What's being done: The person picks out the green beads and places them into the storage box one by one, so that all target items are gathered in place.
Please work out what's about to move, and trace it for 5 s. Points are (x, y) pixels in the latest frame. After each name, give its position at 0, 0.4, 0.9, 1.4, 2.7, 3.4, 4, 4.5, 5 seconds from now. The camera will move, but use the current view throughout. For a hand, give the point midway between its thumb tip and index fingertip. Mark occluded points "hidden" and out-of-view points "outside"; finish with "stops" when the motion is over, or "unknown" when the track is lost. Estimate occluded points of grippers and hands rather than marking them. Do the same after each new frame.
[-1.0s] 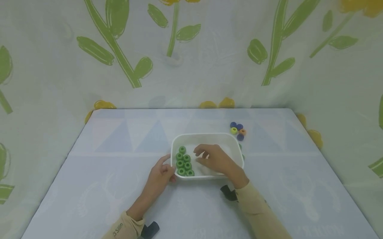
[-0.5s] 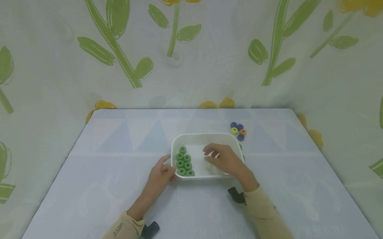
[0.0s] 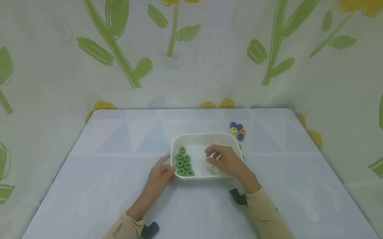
green bead: (244, 157) (244, 157) hidden hidden hidden (245, 157) (246, 157) (246, 148) (217, 152)
right hand: (206, 158) (207, 158) (212, 157) (228, 153) (243, 156) (244, 158) (244, 158) (246, 149) (217, 154)

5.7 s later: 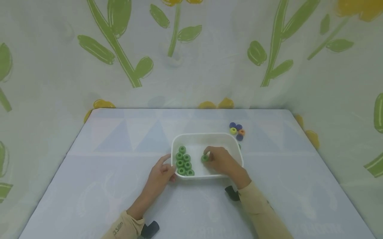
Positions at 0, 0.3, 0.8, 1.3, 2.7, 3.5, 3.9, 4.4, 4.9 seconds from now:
green bead: (205, 159) (200, 157) (192, 153) (189, 151) stops
right hand: (203, 160) (199, 157) (194, 157) (192, 156) (240, 136) (239, 147) (238, 149) (241, 148) (244, 143)

